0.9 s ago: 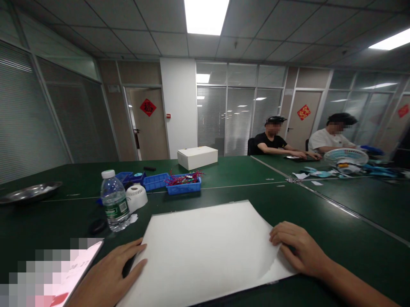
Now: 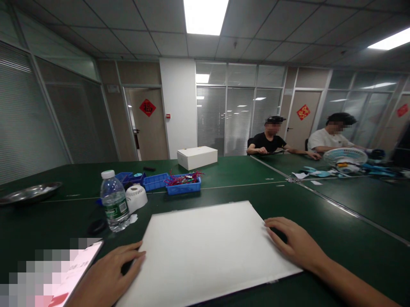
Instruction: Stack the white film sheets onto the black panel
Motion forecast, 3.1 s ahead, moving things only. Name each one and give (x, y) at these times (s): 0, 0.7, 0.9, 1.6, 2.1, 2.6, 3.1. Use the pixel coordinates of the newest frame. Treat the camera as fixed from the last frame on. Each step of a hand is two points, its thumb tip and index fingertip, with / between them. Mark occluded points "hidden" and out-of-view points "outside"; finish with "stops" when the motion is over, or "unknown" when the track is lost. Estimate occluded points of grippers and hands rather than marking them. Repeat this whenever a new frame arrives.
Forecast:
black panel with white film sheets: (206, 252) (207, 252) (206, 252) (207, 252) (210, 240) (208, 239) (206, 231)
left hand: (142, 258)/(144, 254) (143, 258)/(145, 247) (144, 258)/(146, 245) (145, 263)/(146, 243) (143, 260)/(145, 241) (128, 249)/(140, 239) (135, 263)/(148, 235)
right hand: (270, 234)/(264, 228) (269, 235)/(265, 234) (268, 234)/(264, 231) (279, 226)/(267, 219) (277, 227)/(269, 207) (277, 226)/(277, 231) (288, 223)/(290, 207)

